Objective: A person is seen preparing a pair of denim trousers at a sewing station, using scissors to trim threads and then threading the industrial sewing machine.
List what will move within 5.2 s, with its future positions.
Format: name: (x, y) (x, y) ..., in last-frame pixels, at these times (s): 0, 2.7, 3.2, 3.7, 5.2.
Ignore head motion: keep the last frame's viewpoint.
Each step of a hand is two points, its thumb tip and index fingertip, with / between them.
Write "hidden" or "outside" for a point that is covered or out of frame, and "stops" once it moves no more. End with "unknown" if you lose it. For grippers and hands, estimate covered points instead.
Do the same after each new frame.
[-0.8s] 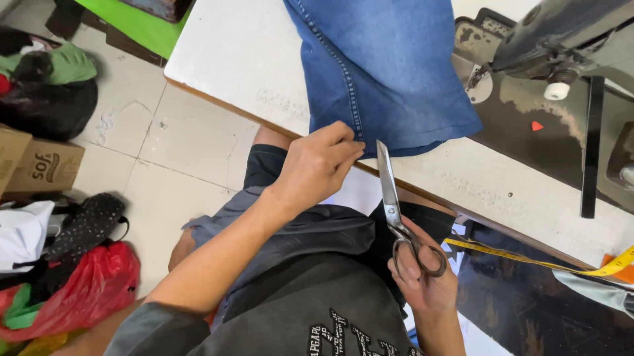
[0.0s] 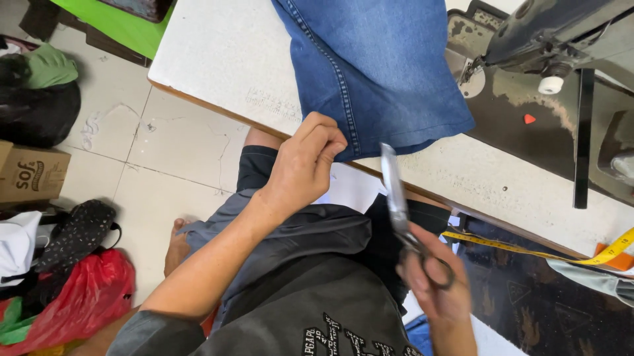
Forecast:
blue denim trousers: (376, 71) outside (391, 28) (380, 30) (371, 41)
large metal tailor's scissors: (401, 222) (563, 167) stops
left hand: (337, 140)/(341, 145) outside unknown
right hand: (430, 267)/(411, 226) (390, 65)/outside (433, 151)/(435, 128) (427, 160)/(428, 106) (388, 105)/(389, 117)

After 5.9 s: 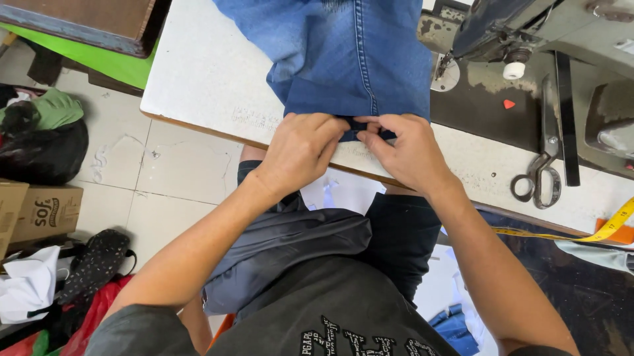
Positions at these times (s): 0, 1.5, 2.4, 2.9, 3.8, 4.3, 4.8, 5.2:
blue denim trousers: (342, 57) (334, 50) (335, 42) outside (257, 60) (263, 57) (261, 53) (258, 54)
left hand: (344, 133)/(347, 127) (347, 118)/(338, 125) (346, 118)/(332, 120) (373, 102)/(391, 79) (419, 98)/(411, 93) (422, 96)/(419, 90) (410, 122)/(416, 94) (405, 126)/(417, 88)
right hand: (358, 134)/(357, 128) (362, 120)/(358, 118) (350, 144)/(352, 113) (362, 136)/(368, 112) (402, 129)/(404, 112) (396, 136)/(400, 114) (452, 76)/(454, 74) (479, 74)/(493, 94)

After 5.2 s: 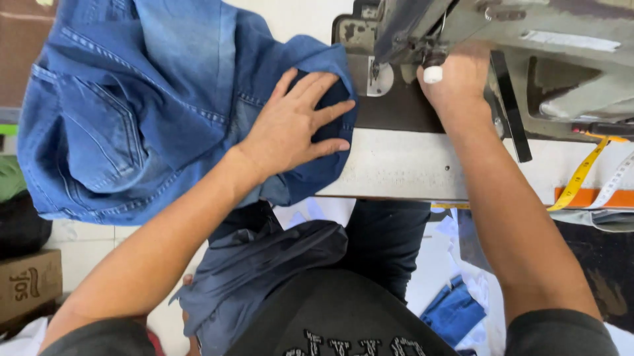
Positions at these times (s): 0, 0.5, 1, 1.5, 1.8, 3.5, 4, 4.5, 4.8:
blue denim trousers: (173, 107) (176, 102) (196, 84) (208, 85) (208, 87) (202, 80) (206, 100) (232, 87) (201, 85)
left hand: (347, 143)/(351, 102) (350, 138)/(355, 91) (378, 95)/(374, 48) (385, 93)/(376, 51) (387, 91)/(376, 49) (338, 56)/(324, 9) (367, 193)/(404, 131) (243, 92)/(262, 60) (351, 169)/(331, 170)
right hand: (418, 65)/(435, 83) (356, 147)/(353, 114) (394, 73)/(391, 75) (407, 67)/(418, 59) (394, 63)/(415, 50) unknown

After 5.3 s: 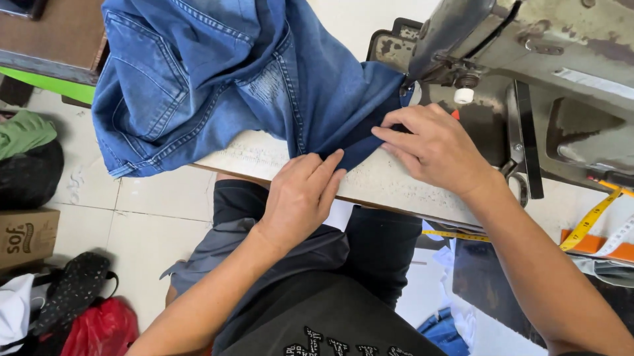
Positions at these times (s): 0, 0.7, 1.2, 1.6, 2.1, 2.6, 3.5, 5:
blue denim trousers: (238, 79) (232, 84) (243, 100) (243, 93) (251, 84) (251, 65) (249, 59) (262, 79)
left hand: (341, 173)/(343, 153) (359, 187)/(348, 199) (410, 195)/(395, 185) (379, 173)/(386, 147) (381, 151)/(390, 127) (386, 124)/(397, 99) (373, 115)/(373, 110) (344, 176)/(329, 173)
right hand: (384, 142)/(376, 135) (374, 145)/(371, 142) (382, 199)/(384, 205) (385, 202)/(387, 200) (394, 179)/(393, 178) (395, 154)/(398, 154) (393, 139)/(394, 121) (363, 193)/(352, 176)

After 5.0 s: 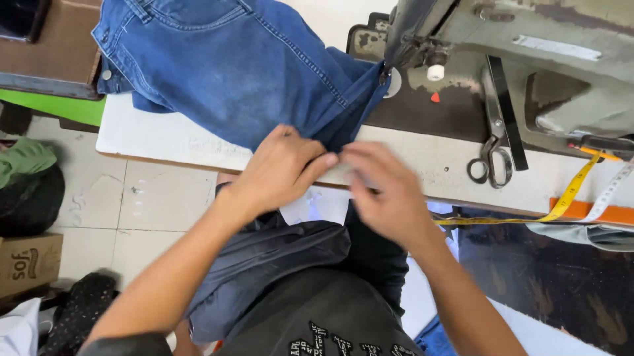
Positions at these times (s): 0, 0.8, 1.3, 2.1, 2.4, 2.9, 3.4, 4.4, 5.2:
blue denim trousers: (248, 74) (237, 85) (238, 82) (246, 84) (263, 87) (263, 91) (261, 80) (256, 74) (249, 58)
left hand: (333, 160)/(319, 159) (326, 162)/(321, 154) (316, 156)/(311, 170) (374, 169)/(357, 173) (368, 144)/(356, 132) (374, 149)/(375, 144) (370, 127)/(370, 124) (367, 127)/(365, 126) (365, 94)/(375, 88)
right hand: (353, 175)/(340, 159) (337, 145)/(335, 144) (325, 141)/(337, 144) (356, 166)/(357, 166) (384, 168)/(373, 168) (391, 166)/(377, 163) (387, 148)/(374, 145) (386, 140)/(380, 130) (380, 129)/(384, 102)

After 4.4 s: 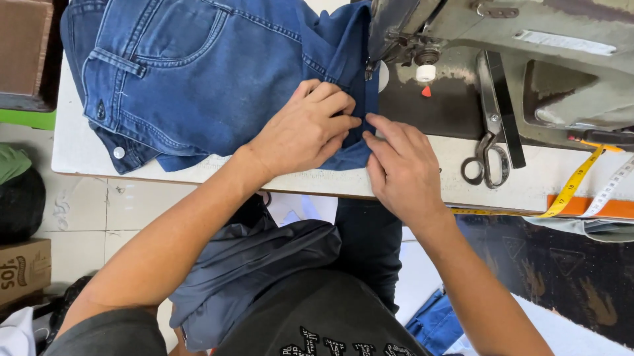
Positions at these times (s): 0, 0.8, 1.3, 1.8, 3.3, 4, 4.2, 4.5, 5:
blue denim trousers: (218, 79) (208, 61) (207, 64) (211, 58) (201, 72) (200, 82) (197, 79) (191, 85) (178, 98)
left hand: (349, 132)/(347, 131) (346, 94)/(357, 87) (345, 91)/(354, 86) (348, 88)/(357, 81) (315, 185)/(322, 175) (323, 176)/(317, 173) (319, 174)/(310, 177) (315, 177)/(308, 192) (357, 146)/(353, 127)
right hand: (371, 146)/(363, 135) (364, 132)/(367, 102) (362, 131)/(369, 97) (361, 129)/(371, 93) (288, 223)/(276, 224) (345, 133)/(345, 128) (342, 131)/(345, 129) (332, 121)/(328, 114) (358, 176)/(355, 175)

